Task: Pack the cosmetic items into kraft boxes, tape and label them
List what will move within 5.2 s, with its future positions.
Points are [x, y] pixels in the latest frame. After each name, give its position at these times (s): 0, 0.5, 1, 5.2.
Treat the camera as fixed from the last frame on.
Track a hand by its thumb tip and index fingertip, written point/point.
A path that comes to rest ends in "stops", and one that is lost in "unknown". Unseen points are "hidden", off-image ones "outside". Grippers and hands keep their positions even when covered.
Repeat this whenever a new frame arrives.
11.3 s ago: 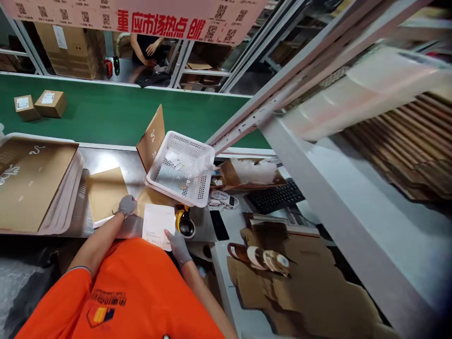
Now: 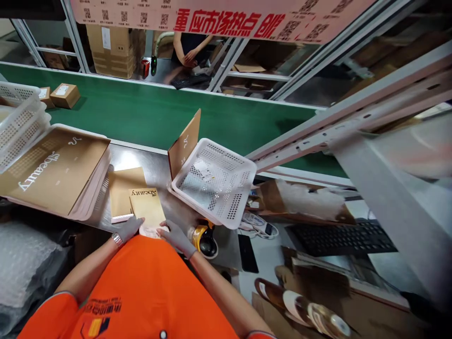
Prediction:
plain kraft mailer envelope: [126, 190] [126, 190] [126, 190] [141, 199]

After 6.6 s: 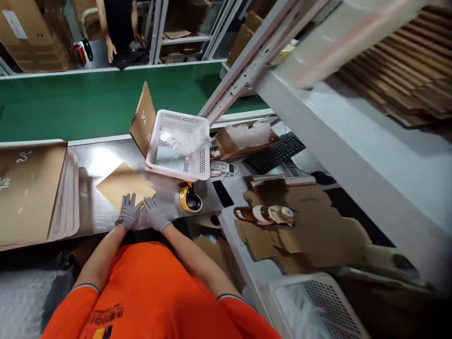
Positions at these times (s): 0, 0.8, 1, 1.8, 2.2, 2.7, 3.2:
white shipping label: hidden hidden hidden [166, 172] [147, 198] [136, 198] [138, 195]
left hand: [139, 210]/[142, 202] [127, 213]/[131, 205] [129, 216]/[128, 205] [128, 187]/[135, 187] [149, 204]/[150, 205] [140, 210]/[141, 210] [147, 205]/[147, 205]
right hand: [148, 215]/[142, 204] [173, 156]/[168, 152] [173, 145]/[174, 140] [180, 167]/[175, 166] [158, 185]/[153, 180] [144, 191]/[142, 194] [150, 204]/[148, 208]

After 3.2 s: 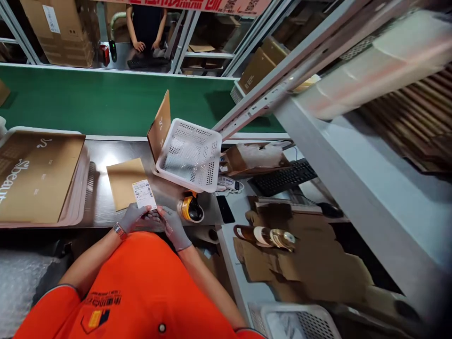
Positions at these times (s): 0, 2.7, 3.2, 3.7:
left hand: [152, 207]/[151, 207] [121, 212]/[120, 215] [131, 209]/[130, 212] [141, 196]/[141, 189]
right hand: [156, 206]/[153, 210] [136, 197]/[139, 204] unknown

